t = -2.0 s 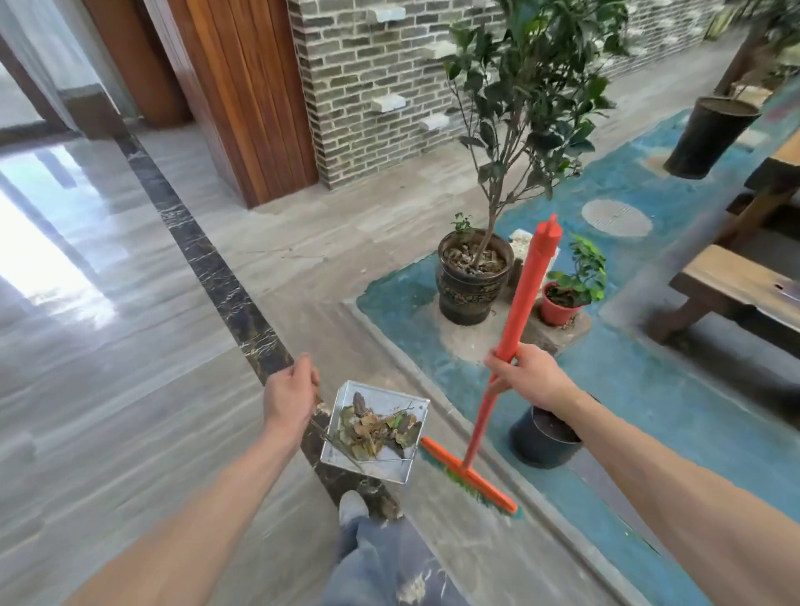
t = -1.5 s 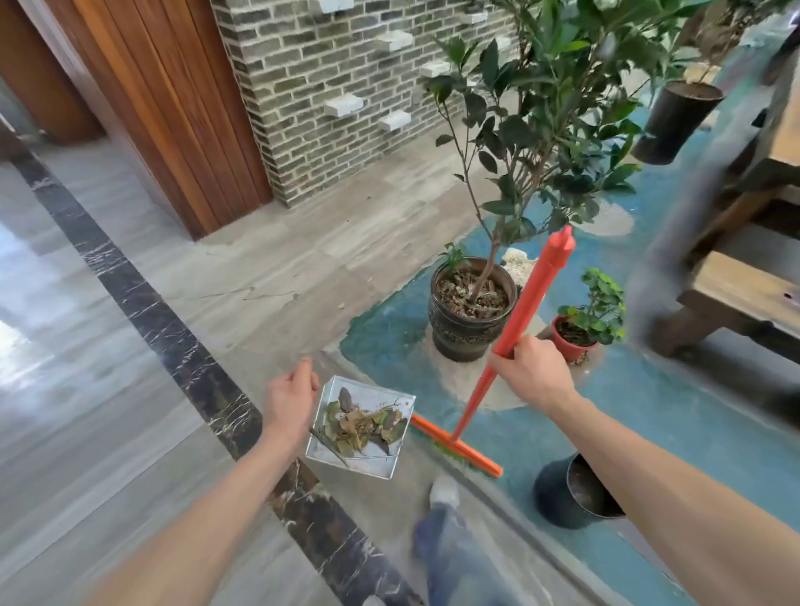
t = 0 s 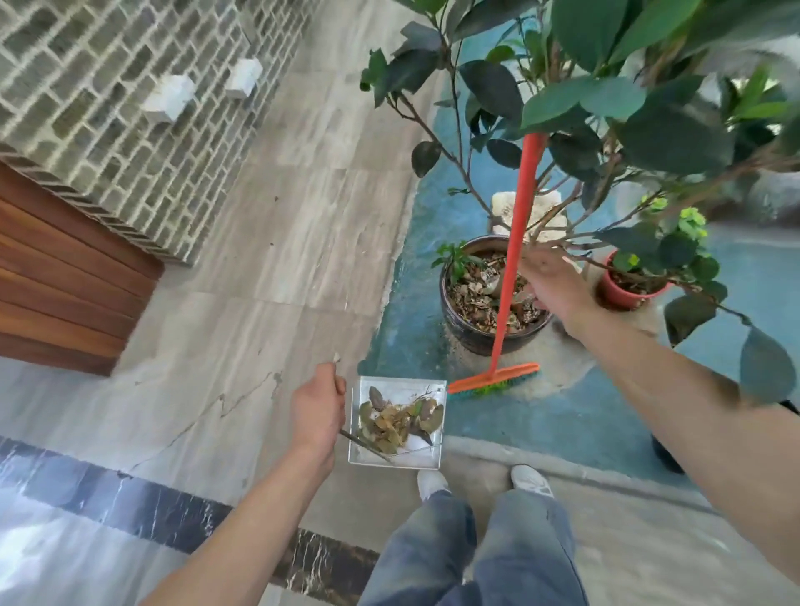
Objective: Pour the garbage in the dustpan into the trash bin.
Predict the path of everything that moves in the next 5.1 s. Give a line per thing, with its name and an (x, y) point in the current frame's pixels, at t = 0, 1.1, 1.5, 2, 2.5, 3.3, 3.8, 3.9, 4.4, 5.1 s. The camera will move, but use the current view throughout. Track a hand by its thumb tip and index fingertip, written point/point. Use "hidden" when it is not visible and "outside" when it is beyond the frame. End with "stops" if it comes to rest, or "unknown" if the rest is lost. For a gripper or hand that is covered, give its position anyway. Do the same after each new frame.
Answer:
red broom with orange head: (510, 270) (546, 303) stops
long-handled metal dustpan: (396, 424) outside outside outside outside outside outside outside outside outside
pile of dry leaves: (399, 422) (686, 493) outside outside outside (797, 477) (794, 485) (791, 483) outside (737, 438)
left hand: (337, 374)/(340, 395) outside outside outside outside (722, 435)/(752, 448) (726, 421)/(741, 437) (749, 421)/(754, 435) outside/(755, 468) (788, 490)/(718, 494)
right hand: (514, 257)/(516, 257) (751, 578)/(746, 591) outside outside outside outside outside outside outside (798, 480)/(775, 470)

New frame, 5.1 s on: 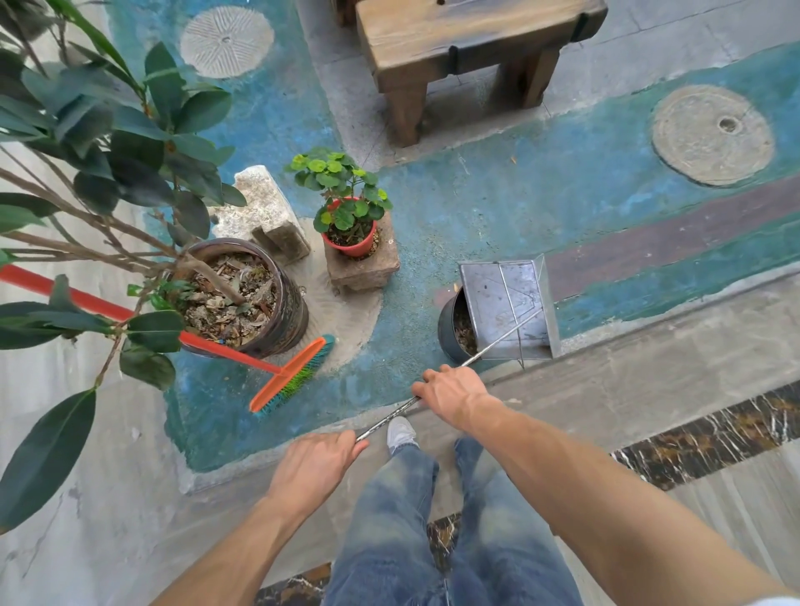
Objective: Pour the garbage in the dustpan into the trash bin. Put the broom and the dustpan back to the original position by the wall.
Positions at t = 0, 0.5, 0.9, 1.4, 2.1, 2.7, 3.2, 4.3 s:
red broom with orange head: (175, 335) (175, 335) (175, 335) (175, 335) (175, 335) (175, 335) (149, 323) outside
long-handled metal dustpan: (509, 310) (523, 287) (526, 293) (553, 423) outside outside (259, 576) outside
left hand: (368, 428)/(337, 454) (377, 407)/(347, 435) (391, 394)/(358, 410) (470, 260)/(432, 282) (547, 578)/(559, 562) (186, 471)/(188, 469) (84, 262)/(89, 264) outside
right hand: (425, 386)/(419, 382) (432, 369)/(434, 365) (452, 354)/(446, 353) (513, 341)/(523, 354) (510, 562)/(517, 572) (319, 508)/(333, 548) (366, 521)/(362, 561) outside

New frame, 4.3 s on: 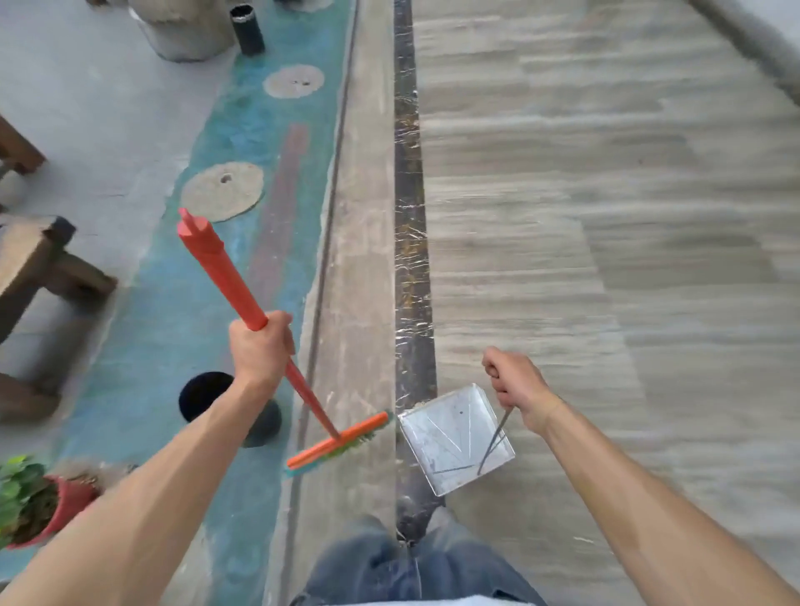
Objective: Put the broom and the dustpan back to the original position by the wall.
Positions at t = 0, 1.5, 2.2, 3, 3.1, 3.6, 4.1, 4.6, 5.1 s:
red broom with orange head: (285, 362) (512, 12) outside outside outside outside outside outside outside
long-handled metal dustpan: (455, 439) (592, 83) outside outside outside outside outside outside outside
left hand: (292, 314)/(296, 336) outside outside outside outside outside outside outside outside
right hand: (489, 361)/(503, 367) (644, 49)/(661, 42) outside outside outside outside outside outside outside

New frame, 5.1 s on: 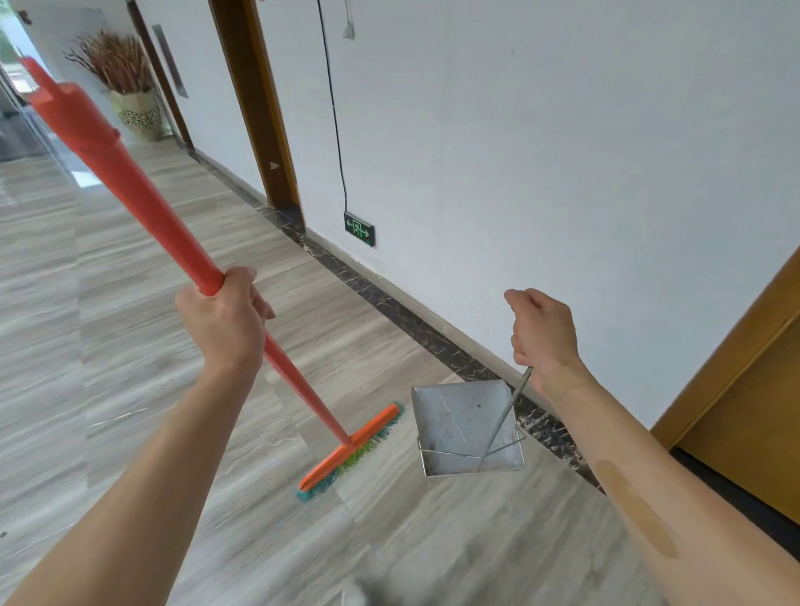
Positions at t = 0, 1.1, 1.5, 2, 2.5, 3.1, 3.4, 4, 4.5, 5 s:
red broom with orange head: (265, 342) (285, 181) (311, 171) (327, 183) (343, 199) (352, 204) (357, 205) (398, 196) (430, 220) (439, 229)
long-handled metal dustpan: (468, 427) (375, 264) (387, 248) (394, 249) (403, 263) (412, 267) (414, 272) (422, 274) stops
left hand: (251, 272)/(253, 307) (284, 156)/(285, 163) (310, 157)/(311, 158) (326, 175)/(328, 175) (343, 195)/(343, 195) (350, 202)/(349, 200) (355, 206)/(355, 200) (404, 195)/(398, 198) (439, 200)/(437, 202) (450, 209)/(447, 212)
right hand: (510, 302)/(537, 317) (393, 202)/(395, 196) (408, 203)/(399, 208) (413, 221)/(410, 224) (420, 246)/(416, 242) (429, 252)/(424, 250) (431, 251)/(428, 254) (389, 220)/(395, 224) (426, 235)/(425, 238) (431, 240)/(431, 246)

